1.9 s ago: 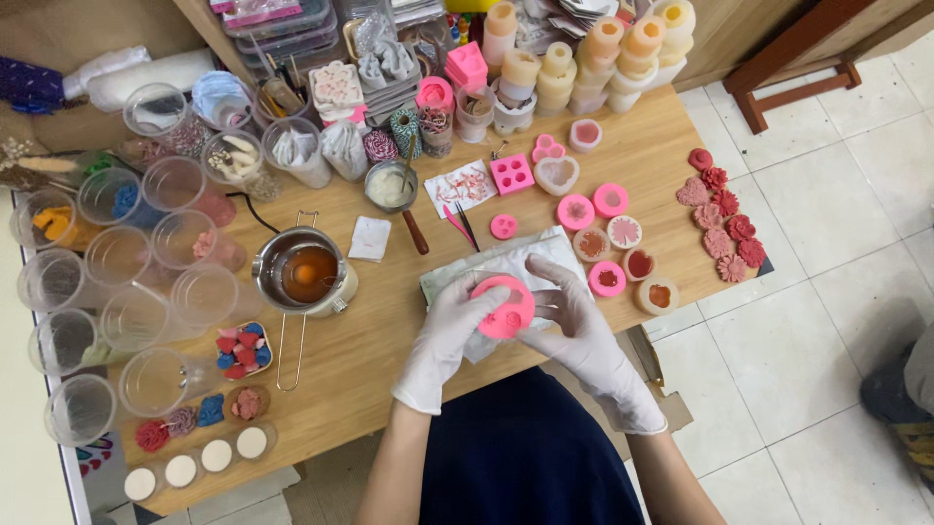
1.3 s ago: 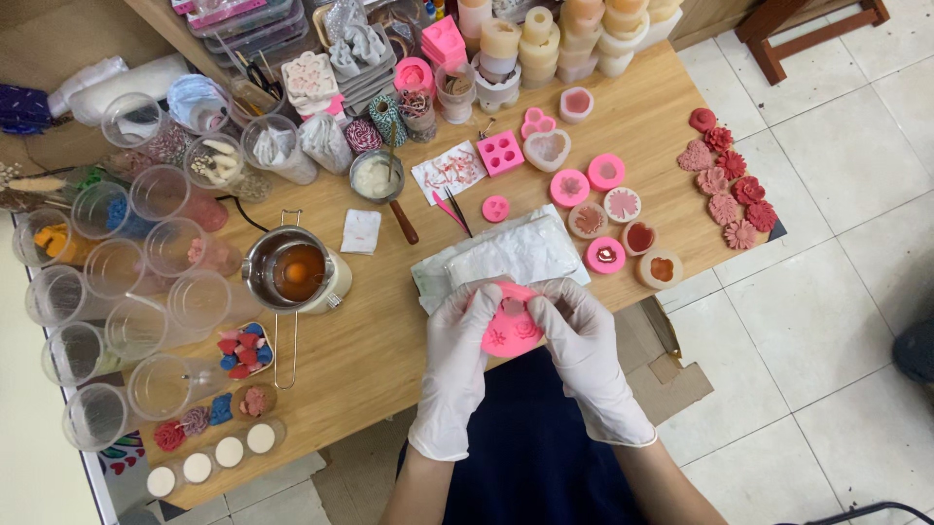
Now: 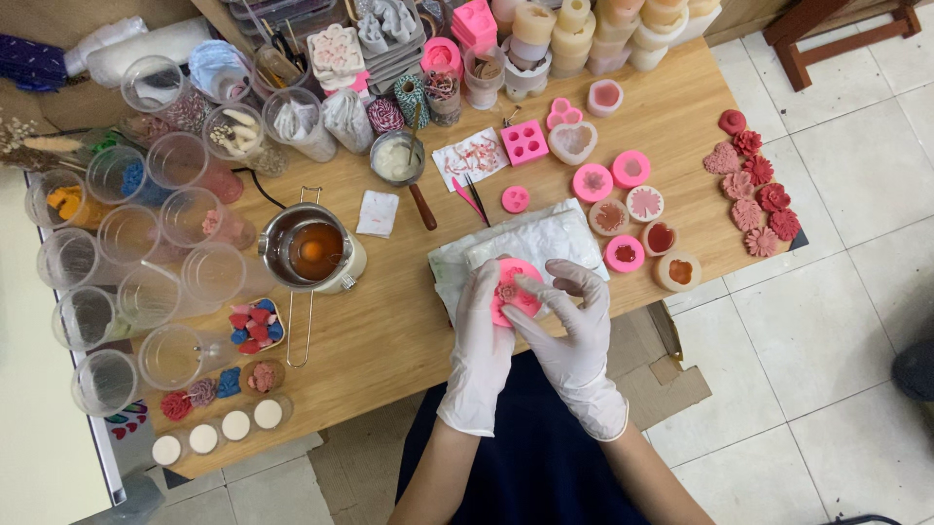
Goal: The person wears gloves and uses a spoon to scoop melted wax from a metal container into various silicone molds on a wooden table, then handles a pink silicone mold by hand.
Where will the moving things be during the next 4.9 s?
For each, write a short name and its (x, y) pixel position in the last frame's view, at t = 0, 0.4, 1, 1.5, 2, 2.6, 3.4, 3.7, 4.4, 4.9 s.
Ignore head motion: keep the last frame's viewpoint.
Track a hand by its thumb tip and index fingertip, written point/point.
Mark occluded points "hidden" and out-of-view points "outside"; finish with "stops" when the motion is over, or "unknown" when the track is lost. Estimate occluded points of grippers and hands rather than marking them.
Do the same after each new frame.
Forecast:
round pink silicone mold with flower cavities: (514, 292) (504, 275) (491, 274) (491, 274) (491, 274) (491, 274) (490, 266) (504, 264) (520, 267) (520, 267)
small pink wax flower: (506, 293) (536, 284) (501, 300) (315, 384) hidden hidden hidden hidden hidden hidden
left hand: (487, 269)/(498, 261) (489, 262)/(488, 253) (485, 300)/(489, 286) (318, 394)/(317, 385) (263, 376)/(254, 376) (230, 390)/(226, 382) (374, 360)/(365, 352) (446, 358)/(433, 343) (585, 407)/(588, 392) (424, 317)/(399, 304)
right hand: (507, 311)/(524, 279) (532, 300)/(549, 272) (502, 320)/(505, 290) (451, 388)/(433, 356) (442, 392)/(419, 364) (485, 362)/(467, 336) (483, 299)/(518, 234) (483, 291)/(522, 238) (543, 259)/(550, 237) (522, 286)/(507, 267)

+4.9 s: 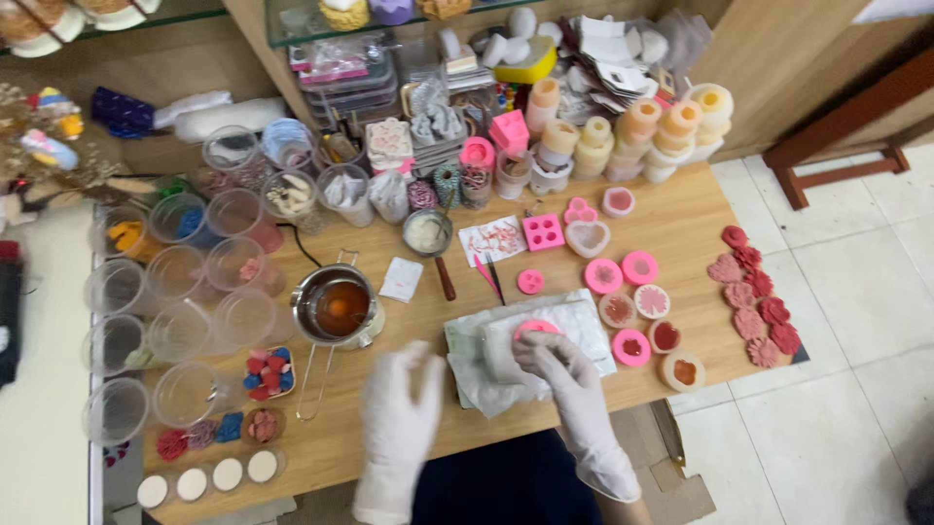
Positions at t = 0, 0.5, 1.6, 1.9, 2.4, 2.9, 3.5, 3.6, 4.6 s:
steel melting pot with wire handle: (334, 303) (334, 303) (465, 320) (496, 327) (508, 324) (508, 323) (481, 321) (476, 321) (465, 324)
small metal spoon: (355, 318) (355, 318) (452, 315) (502, 305) (523, 314) (523, 319) (537, 316) (538, 318) (537, 331)
left hand: (441, 378)/(419, 362) (305, 354)/(337, 363) (456, 383)/(452, 409) (483, 393)/(481, 416) (493, 393)/(489, 417) (494, 392)/(490, 415) (470, 385)/(466, 409) (466, 384)/(461, 410) (457, 387)/(455, 409)
right hand: (534, 359)/(522, 340) (366, 341)/(390, 319) (473, 310)/(464, 293) (540, 312)/(532, 305) (561, 312)/(554, 312) (569, 309)/(563, 310) (595, 302)/(580, 309) (598, 305)/(582, 311) (576, 338)/(571, 340)

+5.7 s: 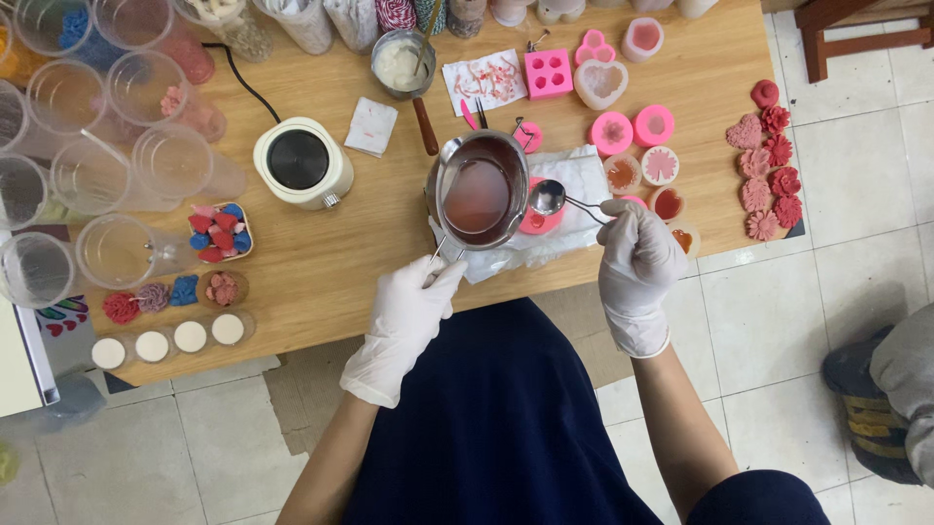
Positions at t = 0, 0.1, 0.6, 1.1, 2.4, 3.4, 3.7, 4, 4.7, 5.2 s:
steel melting pot with wire handle: (480, 190) (486, 190) (506, 196) (481, 195) (468, 194) (466, 189) (468, 190) (475, 192) (500, 198) (478, 197)
small metal spoon: (550, 197) (538, 194) (529, 203) (550, 209) (552, 209) (551, 178) (548, 184) (540, 179) (522, 196) (543, 185)
left hand: (464, 266)/(459, 287) (469, 267)/(462, 288) (483, 273)/(477, 287) (463, 269)/(453, 292) (450, 268)/(443, 291) (449, 265)/(443, 287) (453, 263)/(442, 289) (457, 264)/(448, 289) (476, 271)/(465, 291) (458, 268)/(447, 289)
right hand: (628, 210)/(608, 209) (612, 206)/(596, 205) (586, 203)/(580, 205) (623, 205)/(605, 208) (617, 207)/(605, 209) (586, 200)/(583, 190) (577, 210)/(574, 204) (612, 193)/(598, 196) (572, 195)/(569, 196) (624, 178)/(602, 186)

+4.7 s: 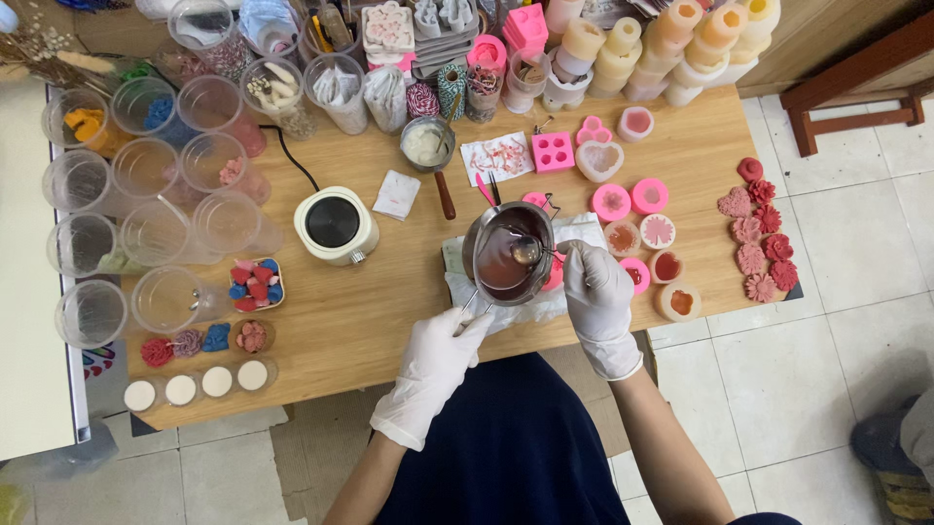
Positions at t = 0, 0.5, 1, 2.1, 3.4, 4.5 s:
steel melting pot with wire handle: (509, 254) (490, 253) (473, 247) (480, 247) (494, 253) (472, 249)
small metal spoon: (528, 251) (546, 242) (553, 238) (550, 239) (535, 247) (549, 238)
left hand: (491, 318)/(481, 337) (475, 316)/(465, 335) (460, 311)/(454, 333) (466, 310)/(457, 335) (476, 316)/(466, 338) (458, 312)/(449, 336)
right hand: (572, 249)/(569, 250) (616, 233)/(598, 241) (593, 247)/(592, 249) (594, 252)/(589, 254) (601, 238)/(587, 243) (591, 244)/(587, 251)

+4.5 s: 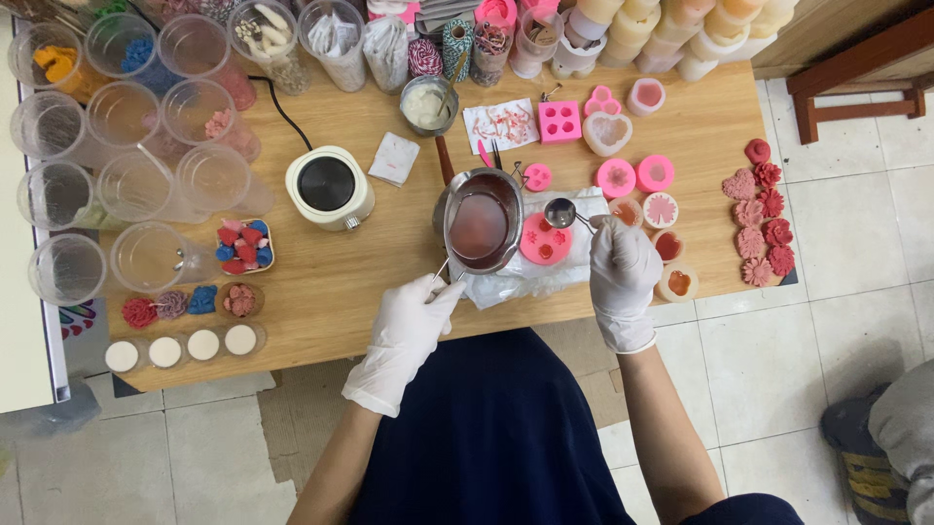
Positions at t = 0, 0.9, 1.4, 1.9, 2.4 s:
steel melting pot with wire handle: (480, 220) (521, 223) (525, 223) (515, 223) (501, 219)
small metal spoon: (562, 213) (546, 223) (545, 231) (575, 228) (582, 227)
left hand: (463, 285)/(451, 310) (496, 290)/(484, 306) (500, 290)/(486, 308) (492, 287)/(478, 304) (481, 284)/(468, 307)
right hand: (606, 222)/(602, 228) (588, 227)/(588, 230) (598, 227)/(595, 229) (648, 224)/(634, 243) (641, 228)/(632, 230)

